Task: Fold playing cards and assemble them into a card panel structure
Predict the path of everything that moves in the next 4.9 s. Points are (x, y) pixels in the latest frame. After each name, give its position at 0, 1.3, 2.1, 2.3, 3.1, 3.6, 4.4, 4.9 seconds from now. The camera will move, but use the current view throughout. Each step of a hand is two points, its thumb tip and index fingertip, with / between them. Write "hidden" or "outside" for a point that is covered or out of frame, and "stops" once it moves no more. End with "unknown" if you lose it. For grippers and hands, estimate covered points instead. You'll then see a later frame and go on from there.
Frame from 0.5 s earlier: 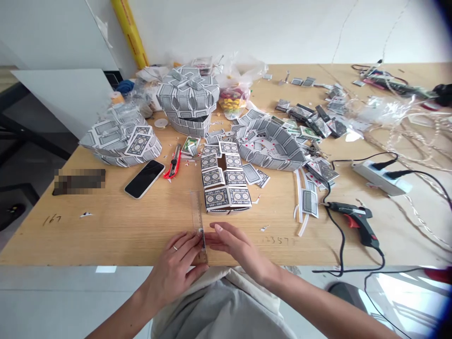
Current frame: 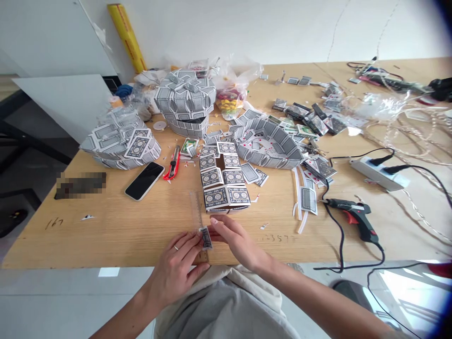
playing card (six of clubs): (206, 237) (210, 238) (229, 229) (230, 228) (238, 219) stops
playing card (seven of clubs): (139, 145) (139, 145) (139, 145) (135, 141) (223, 240) (217, 244) (209, 238) (210, 238)
left hand: (205, 260)/(207, 244) (205, 262)/(206, 244) (135, 161)/(139, 156) (133, 157)/(138, 156) (202, 264)/(204, 238) (198, 266)/(202, 245) (202, 260)/(206, 243) (203, 259)/(209, 241)
right hand: (210, 218)/(206, 221) (208, 256)/(210, 237) (237, 236)/(231, 229) (231, 247)/(222, 247) (221, 242)/(222, 225) (217, 245)/(215, 234) (213, 236)/(209, 230) (213, 237)/(209, 231)

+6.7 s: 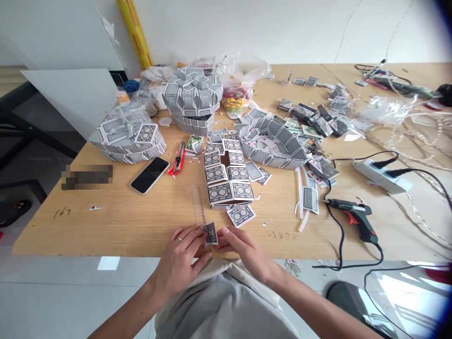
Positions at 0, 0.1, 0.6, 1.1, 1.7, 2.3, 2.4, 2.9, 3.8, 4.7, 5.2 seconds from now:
playing card (seven of clubs): (210, 234) (210, 233) (211, 232) (211, 233) (217, 231) (220, 254) (216, 253) (230, 259) (226, 233) (223, 200) (230, 212)
clear plastic ruler: (200, 218) (200, 218) (201, 219) (202, 219) (202, 220) (215, 214) stops
left hand: (207, 249)/(209, 239) (207, 249)/(210, 238) (207, 250)/(209, 238) (207, 249)/(210, 238) (207, 251)/(209, 236) (212, 260)/(219, 249) (214, 256)/(220, 255) (222, 241)/(222, 242) (224, 236)/(229, 230) (220, 216)/(225, 212) (226, 227)/(231, 221)
right hand: (221, 225)/(215, 241) (220, 223)/(214, 238) (215, 213)/(211, 230) (216, 222)/(213, 235) (217, 237)/(218, 230) (228, 247)/(227, 248) (228, 245)/(231, 258) (232, 238)/(230, 242) (235, 238)/(232, 234) (242, 211)/(238, 209) (242, 223)/(240, 222)

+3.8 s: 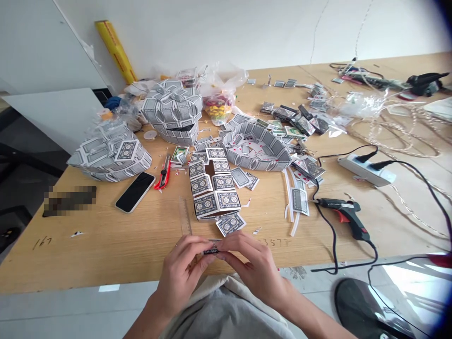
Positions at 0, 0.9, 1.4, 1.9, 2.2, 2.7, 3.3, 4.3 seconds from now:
playing card (seven of clubs): (211, 250) (206, 214) (214, 226) (212, 222) (213, 220) (216, 234) (206, 204) (208, 204)
left hand: (210, 253)/(214, 246) (205, 231)/(208, 227) (213, 243)/(216, 236) (209, 236)/(213, 231) (203, 228)/(206, 225) (210, 252)/(212, 238) (200, 218)/(205, 210) (200, 218)/(206, 212)
right hand: (220, 254)/(216, 251) (227, 223)/(222, 222) (226, 238)/(226, 236) (227, 231)/(225, 233) (226, 225)/(224, 228) (228, 247)/(225, 248) (221, 217)/(210, 217) (221, 217)/(217, 214)

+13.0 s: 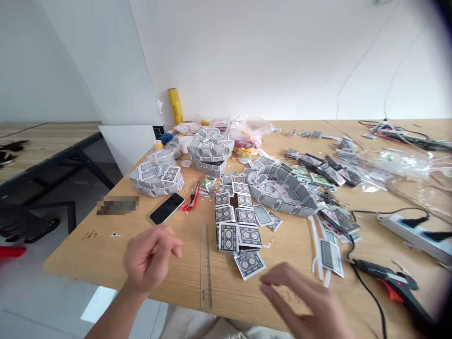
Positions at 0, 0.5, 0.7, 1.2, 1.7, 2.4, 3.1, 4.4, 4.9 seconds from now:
playing card (six of clubs): (249, 263) (250, 264) (243, 264) (223, 238) (229, 237) (234, 236) (252, 236) stops
left hand: (175, 238)/(180, 254) (214, 212)/(213, 225) (219, 221)/(225, 227) (226, 229)/(226, 230) (226, 224)/(228, 223) (227, 229)/(234, 225) (248, 250)/(256, 248) (242, 252)/(256, 246) (240, 252)/(256, 244)
right hand: (259, 291)/(255, 288) (254, 279)/(248, 285) (255, 265)/(255, 273) (230, 225)/(232, 227) (237, 224)/(236, 223) (241, 226)/(238, 225) (265, 245)/(259, 242) (257, 250)/(255, 250) (257, 251)/(254, 250)

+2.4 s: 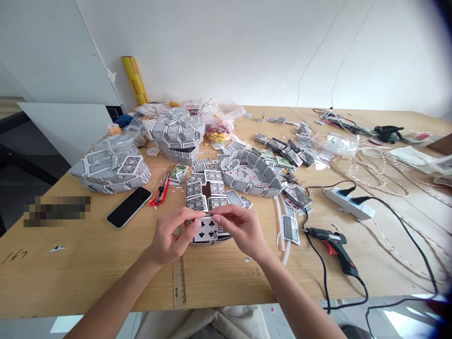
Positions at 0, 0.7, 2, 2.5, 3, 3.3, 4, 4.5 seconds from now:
playing card (six of clubs): (206, 229) (225, 225) stops
left hand: (198, 222)/(205, 217) (221, 240)/(228, 238) (216, 242)/(229, 234) (213, 242)/(229, 233) (213, 244)/(226, 243) (215, 246)/(226, 246) (198, 245)/(209, 239) (201, 242)/(209, 239)
right hand: (212, 217)/(210, 216) (237, 232)/(232, 229) (230, 237)/(228, 237) (230, 238)/(228, 237) (232, 233)/(231, 230) (231, 234)/(228, 233) (227, 246)/(214, 233) (227, 242)/(214, 234)

